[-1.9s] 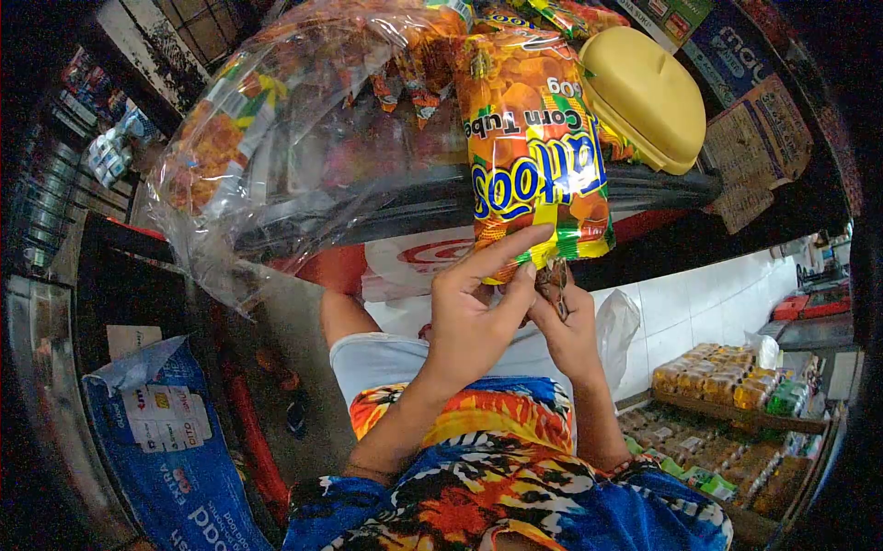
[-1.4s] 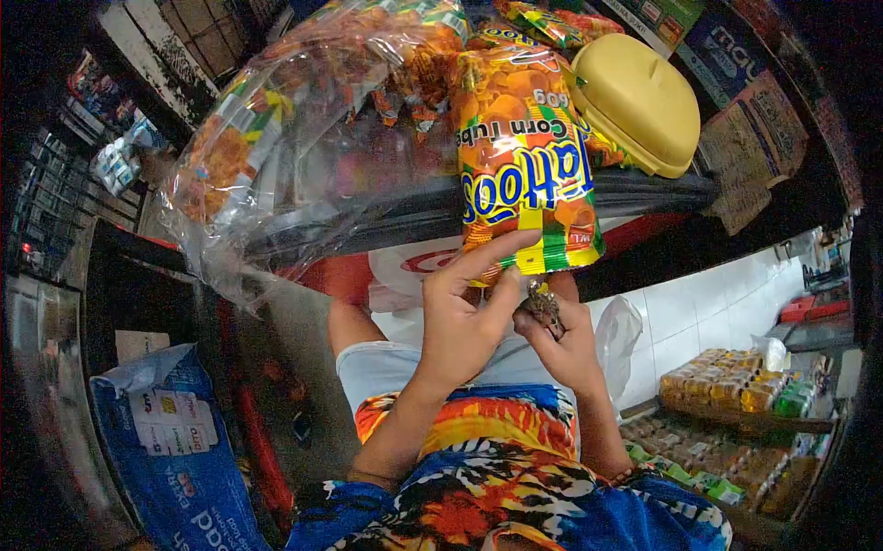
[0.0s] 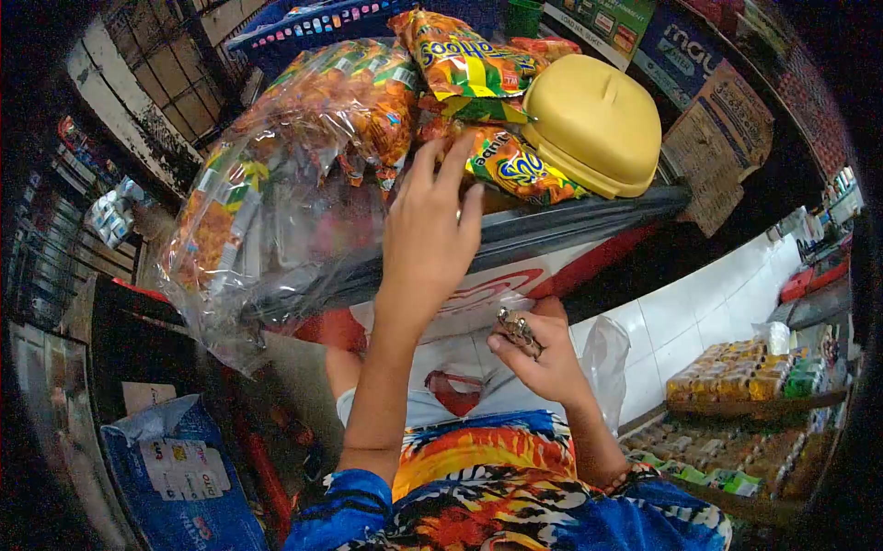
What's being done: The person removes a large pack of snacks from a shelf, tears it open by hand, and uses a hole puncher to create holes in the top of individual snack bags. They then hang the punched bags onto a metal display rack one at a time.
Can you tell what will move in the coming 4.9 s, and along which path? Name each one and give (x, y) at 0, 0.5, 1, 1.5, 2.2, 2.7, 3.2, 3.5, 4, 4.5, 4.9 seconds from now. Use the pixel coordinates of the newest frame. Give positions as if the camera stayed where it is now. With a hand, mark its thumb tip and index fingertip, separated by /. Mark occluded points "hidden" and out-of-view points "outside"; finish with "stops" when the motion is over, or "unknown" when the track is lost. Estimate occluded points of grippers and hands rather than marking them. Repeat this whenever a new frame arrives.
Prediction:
metal hole puncher: (517, 332) (400, 170) (406, 162) (407, 166) (407, 168) (408, 171) stops
large clear plastic pack of snacks: (292, 172) (290, 165) (284, 178) (289, 177) (288, 178) (286, 182) (284, 182) (282, 183) (283, 182) (282, 185) (277, 191)
left hand: (471, 186)/(462, 140) (426, 203)/(419, 197) (439, 228)/(421, 213) stops
right hand: (493, 341)/(505, 339) (418, 179)/(429, 169) (416, 184)/(424, 181) (416, 189)/(427, 183) (417, 191)/(423, 181) (416, 195)/(426, 183) (416, 193)/(426, 181) (417, 194)/(425, 182) (417, 195)/(424, 179) (417, 197)/(424, 182) (416, 197)/(429, 186)

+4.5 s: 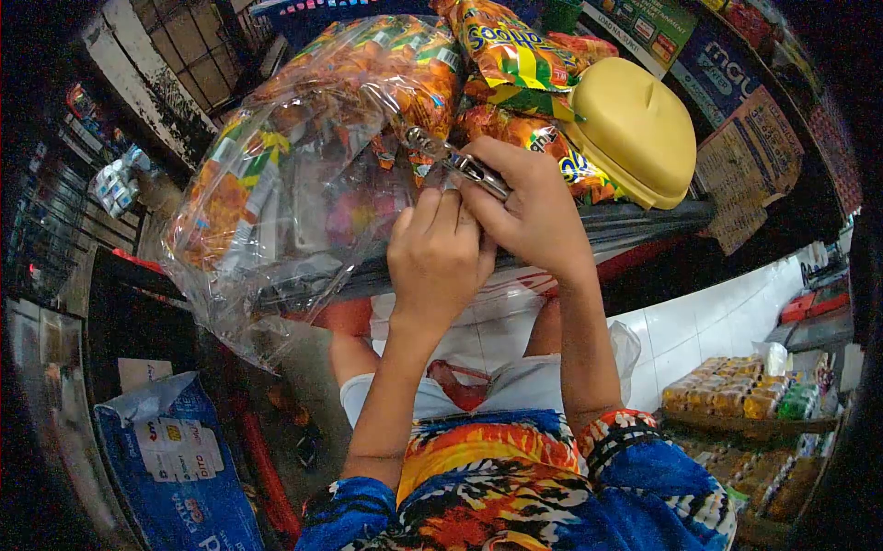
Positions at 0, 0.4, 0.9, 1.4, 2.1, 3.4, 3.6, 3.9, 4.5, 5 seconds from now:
large clear plastic pack of snacks: (313, 161) (309, 167) (305, 181) (308, 173) (312, 169) (310, 176) (310, 177) (311, 182) (316, 190) (309, 184)

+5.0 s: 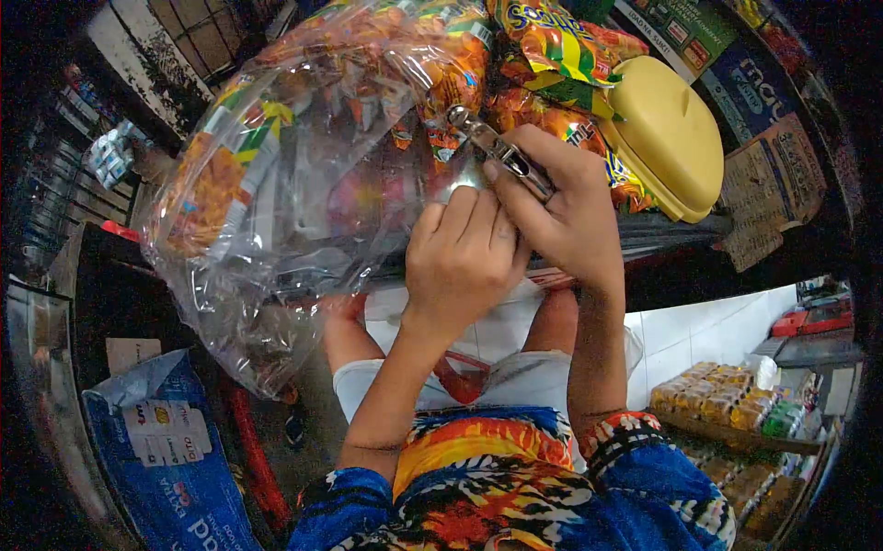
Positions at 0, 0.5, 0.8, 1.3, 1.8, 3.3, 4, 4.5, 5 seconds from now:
metal hole puncher: (499, 152) (496, 151) (530, 135) (657, 156) (539, 235) (634, 294) (608, 316) (648, 276) (612, 289)
orange Tattoos corn snack bag: hidden hidden hidden hidden hidden (551, 245) (597, 200) (557, 199) (473, 199)
large clear plastic pack of snacks: (315, 163) (317, 146) (318, 141) (315, 119) (317, 106) (293, 148) stops
left hand: (513, 235)/(500, 201) (512, 238)/(500, 204) (522, 226)/(503, 216) (483, 185)/(483, 143) (454, 107)/(451, 56) (502, 382)/(498, 330) (604, 291)/(503, 163) (529, 292)/(478, 209) (491, 308)/(483, 260)
right hand: (498, 185)/(505, 159) (498, 183)/(506, 161) (513, 167)/(519, 152) (589, 153)/(575, 145) (530, 236)/(536, 212) (645, 269)/(632, 237) (568, 312)/(574, 269) (643, 267)/(615, 246) (537, 304)/(543, 266)

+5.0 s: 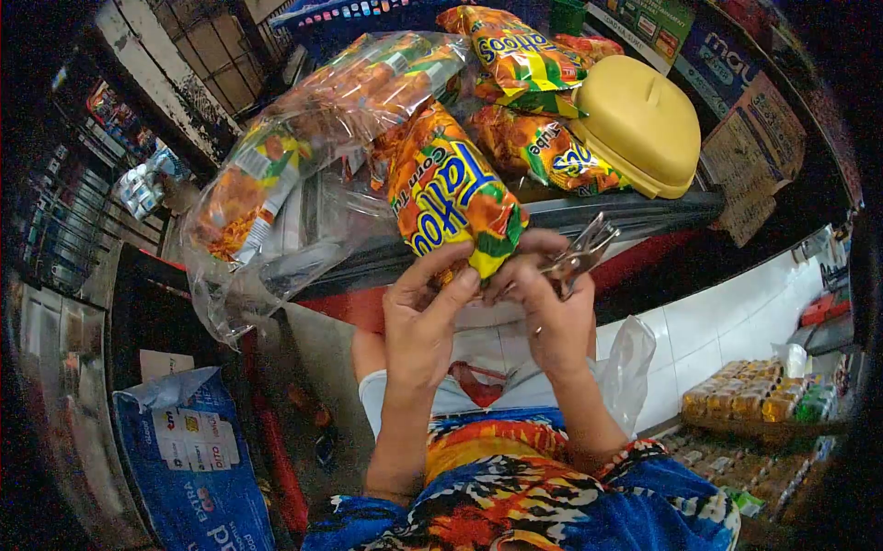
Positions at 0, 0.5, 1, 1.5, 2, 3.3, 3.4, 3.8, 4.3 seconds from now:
metal hole puncher: (579, 255) (588, 240) (590, 280) (593, 273) (611, 253) (531, 313) stops
orange Tattoos corn snack bag: (447, 190) (444, 202) (455, 195) (462, 204) (471, 215) (469, 208) stops
left hand: (470, 276)/(462, 239) (469, 282)/(468, 254) (467, 265)/(463, 238) (475, 264)/(473, 235) (482, 282)/(474, 240) (490, 297)/(486, 240) stops
right hand: (511, 272)/(517, 243) (502, 274)/(530, 251) (512, 272)/(543, 242) (549, 247)/(560, 238) (583, 245)/(570, 240) (512, 322)/(523, 313) (511, 322)/(521, 312) (507, 320)/(518, 316) (505, 319)/(513, 312)

